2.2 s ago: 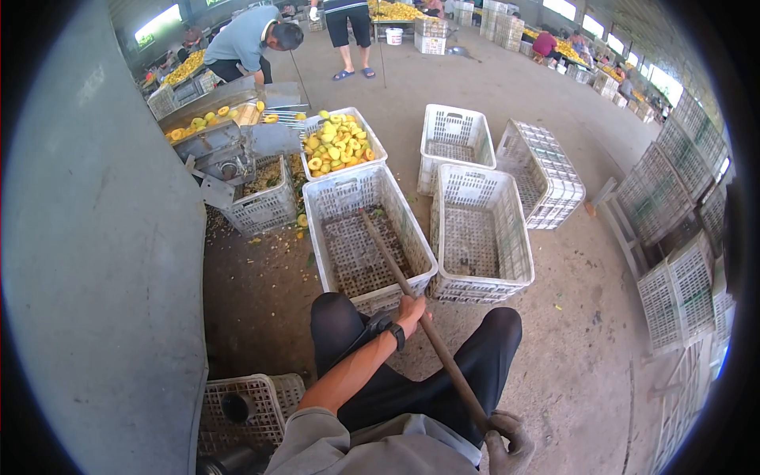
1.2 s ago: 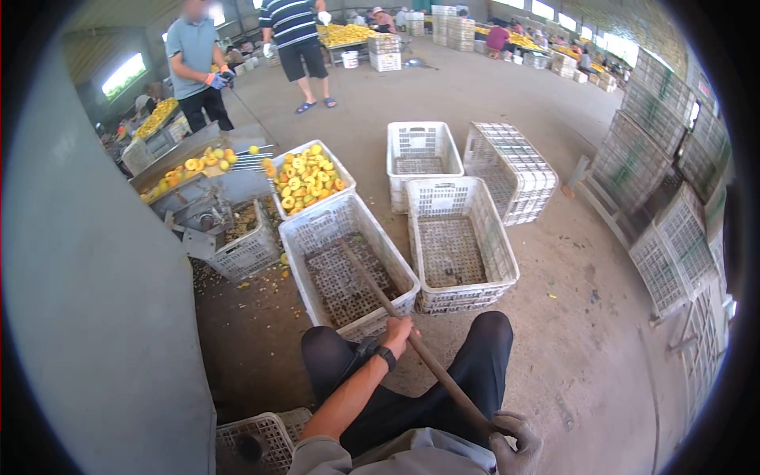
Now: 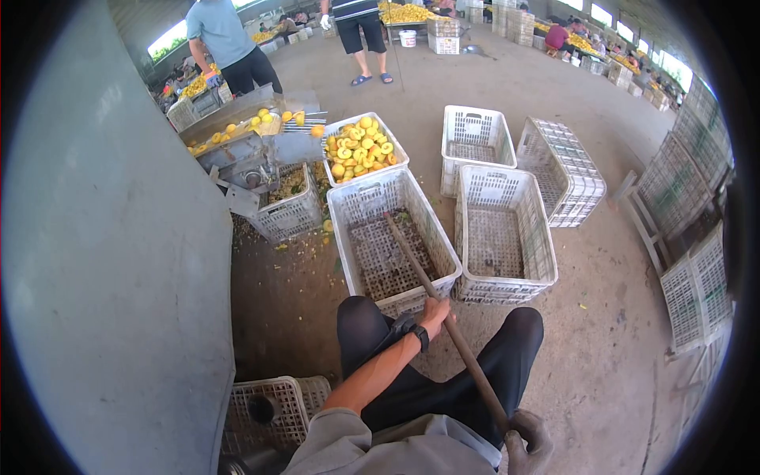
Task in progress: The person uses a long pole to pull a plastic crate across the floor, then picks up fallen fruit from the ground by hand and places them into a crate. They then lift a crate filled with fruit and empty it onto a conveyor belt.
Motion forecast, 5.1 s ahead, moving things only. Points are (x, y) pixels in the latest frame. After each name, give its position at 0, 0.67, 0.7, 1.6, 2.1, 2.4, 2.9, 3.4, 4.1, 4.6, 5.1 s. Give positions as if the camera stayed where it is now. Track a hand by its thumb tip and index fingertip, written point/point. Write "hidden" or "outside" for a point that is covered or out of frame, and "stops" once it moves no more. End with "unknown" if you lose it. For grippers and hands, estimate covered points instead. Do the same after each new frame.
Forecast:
long wooden pole: (446, 319) (446, 319) (446, 318) (446, 316) (452, 311) (453, 299) (445, 260) (416, 195) (435, 221) (515, 197) (543, 200)
white plastic crate: (393, 240) (393, 240) (393, 240) (393, 240) (393, 240) (393, 240) (389, 212) (378, 170) (377, 163) (392, 156) (392, 156)
left hand: (447, 297)/(445, 305) (447, 296)/(446, 305) (447, 296)/(446, 305) (448, 295)/(447, 306) (450, 293)/(453, 304) (450, 288)/(454, 302) (436, 244)/(443, 258) (411, 187)/(427, 196) (438, 213)/(443, 220) (508, 225)/(503, 232) (499, 289)/(485, 281)
right hand: (514, 434)/(519, 417) (513, 434)/(518, 416) (513, 434)/(517, 416) (504, 435)/(509, 412) (514, 425)/(517, 407) (517, 418)/(520, 400) (507, 341)/(507, 328) (447, 218)/(444, 216) (506, 281)/(500, 252) (545, 290)/(551, 264) (555, 273)/(564, 248)

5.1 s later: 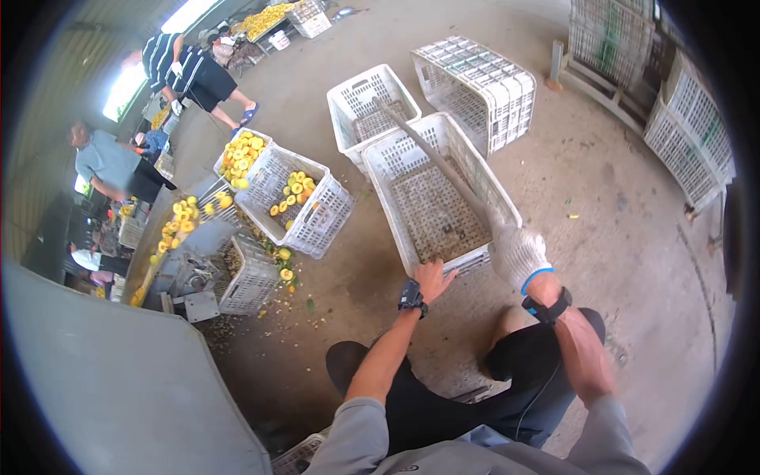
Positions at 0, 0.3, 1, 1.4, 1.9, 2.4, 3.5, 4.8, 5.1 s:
long wooden pole: (442, 165) (451, 164) (459, 164) (462, 165) (442, 157) (383, 192) (364, 196) (366, 200) (367, 201)
white plastic crate: (439, 198) (427, 237) (360, 255) (360, 257) (363, 258) (348, 260) stops
left hand: (457, 272)/(438, 270) (447, 317)/(431, 315) (390, 315)/(374, 317) (398, 311)/(380, 299) (423, 248)/(427, 245) (428, 262)/(442, 262) (411, 267)/(413, 266) (412, 266)/(420, 267) (413, 267)/(422, 267)
right hand: (499, 247)/(498, 209) (501, 240)/(499, 209) (509, 240)/(507, 215) (501, 235)/(500, 218) (468, 246)/(477, 225) (427, 289)/(436, 255) (407, 284)/(414, 255) (407, 285)/(415, 267) (407, 286)/(415, 271)

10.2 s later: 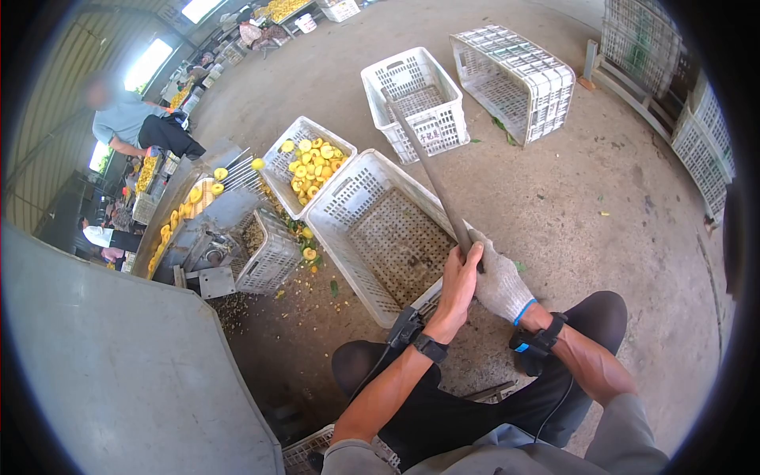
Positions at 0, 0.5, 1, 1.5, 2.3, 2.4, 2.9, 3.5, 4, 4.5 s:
long wooden pole: (430, 171) (429, 170) (430, 170) (432, 170) (432, 165) (431, 161) (436, 172) (439, 187) (460, 210) (460, 215)
left hand: (476, 243)/(483, 246) (476, 244)/(481, 245) (476, 243)/(482, 245) (477, 243)/(482, 245) (484, 245)/(484, 246) (484, 243)/(483, 244) (482, 246)/(485, 247) (464, 250)/(472, 254) (503, 292)/(497, 293) (463, 260)/(461, 259)
right hand: (472, 267)/(476, 251) (471, 267)/(477, 249) (471, 268)/(475, 252) (472, 269)/(475, 251) (477, 271)/(481, 234) (476, 270)/(480, 234) (475, 268)/(480, 251) (471, 273)/(476, 245) (477, 262)/(486, 242) (467, 261)/(466, 263)

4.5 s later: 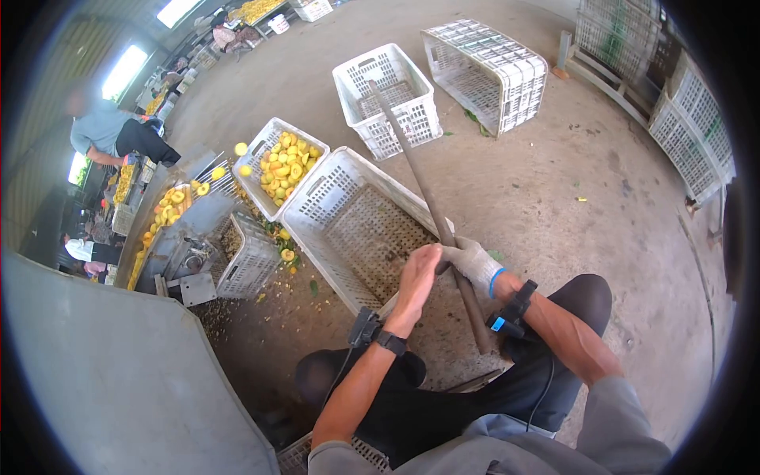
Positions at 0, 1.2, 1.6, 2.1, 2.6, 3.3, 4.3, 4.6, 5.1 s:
long wooden pole: (432, 205) (426, 204) (424, 208) (428, 220) stops
left hand: (437, 250)/(436, 249) (462, 242)/(447, 229) (459, 243)/(440, 234) (458, 244)/(447, 240) unknown

